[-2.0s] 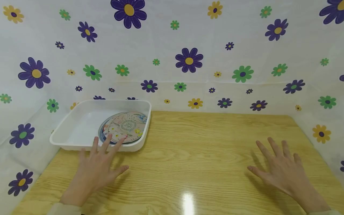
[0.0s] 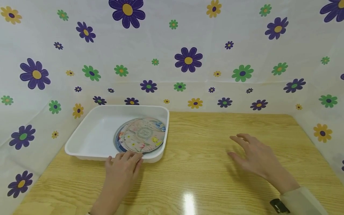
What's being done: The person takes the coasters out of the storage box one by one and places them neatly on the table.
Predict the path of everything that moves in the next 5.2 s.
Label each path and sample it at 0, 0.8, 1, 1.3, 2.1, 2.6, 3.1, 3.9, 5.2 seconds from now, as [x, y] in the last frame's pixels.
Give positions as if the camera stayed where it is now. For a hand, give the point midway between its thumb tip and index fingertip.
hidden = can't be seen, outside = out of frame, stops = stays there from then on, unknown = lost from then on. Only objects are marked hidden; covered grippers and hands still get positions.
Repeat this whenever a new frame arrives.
floral coaster with green emblem: [144, 134] [145, 134] [145, 134] [145, 134] [145, 134] [146, 133] [146, 133] [145, 132] [148, 129]
left hand: [140, 155] [122, 155] [122, 154] [123, 153] stops
right hand: [221, 142] [185, 133] [175, 131] [162, 129] [146, 124] [143, 126] [146, 123] [148, 121] [156, 115]

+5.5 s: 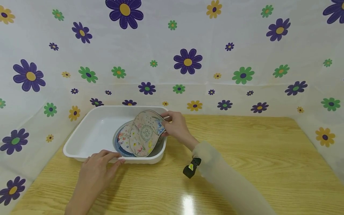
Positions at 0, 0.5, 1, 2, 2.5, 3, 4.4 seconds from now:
floral coaster with green emblem: [147, 133] [148, 129] [152, 127] [167, 125] [174, 126] [184, 126] [207, 127]
right hand: [157, 119] [161, 118] [167, 118] [182, 118] [190, 121] [199, 121] [221, 125]

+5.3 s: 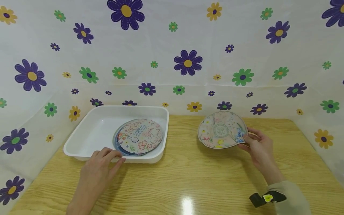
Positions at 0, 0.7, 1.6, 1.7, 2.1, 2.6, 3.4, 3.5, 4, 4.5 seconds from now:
floral coaster with green emblem: [221, 130] [233, 131] [245, 132] [245, 132] [247, 133] [246, 135] stops
right hand: [234, 129] [244, 132] [255, 133] [256, 133] [256, 133] [255, 133] [256, 130] [256, 130] [254, 131] [254, 133]

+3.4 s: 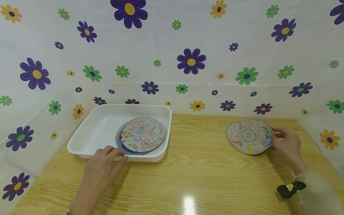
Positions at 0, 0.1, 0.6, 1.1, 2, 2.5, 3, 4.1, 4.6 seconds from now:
right hand: [260, 130] [259, 130] [257, 131] [258, 133] [258, 140] [259, 139] [252, 134] [228, 131] [220, 132]

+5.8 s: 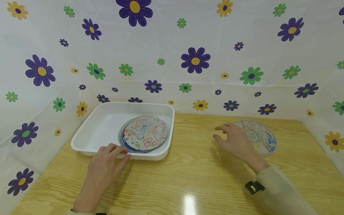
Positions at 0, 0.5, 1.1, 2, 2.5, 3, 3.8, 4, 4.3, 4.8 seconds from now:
right hand: [207, 131] [199, 131] [187, 131] [173, 128] [165, 128] [153, 129] [146, 130] [145, 130] [145, 129] [145, 127]

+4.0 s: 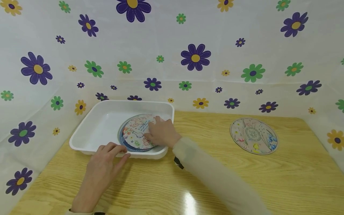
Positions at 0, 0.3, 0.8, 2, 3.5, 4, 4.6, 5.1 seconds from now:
pale coaster with rabbit drawings: [145, 131] [145, 131] [145, 132] [142, 129] [144, 127] [145, 124] [149, 121] [153, 119]
right hand: [145, 129] [144, 128] [145, 126] [149, 118] [154, 118] [155, 116] [160, 115] [164, 114]

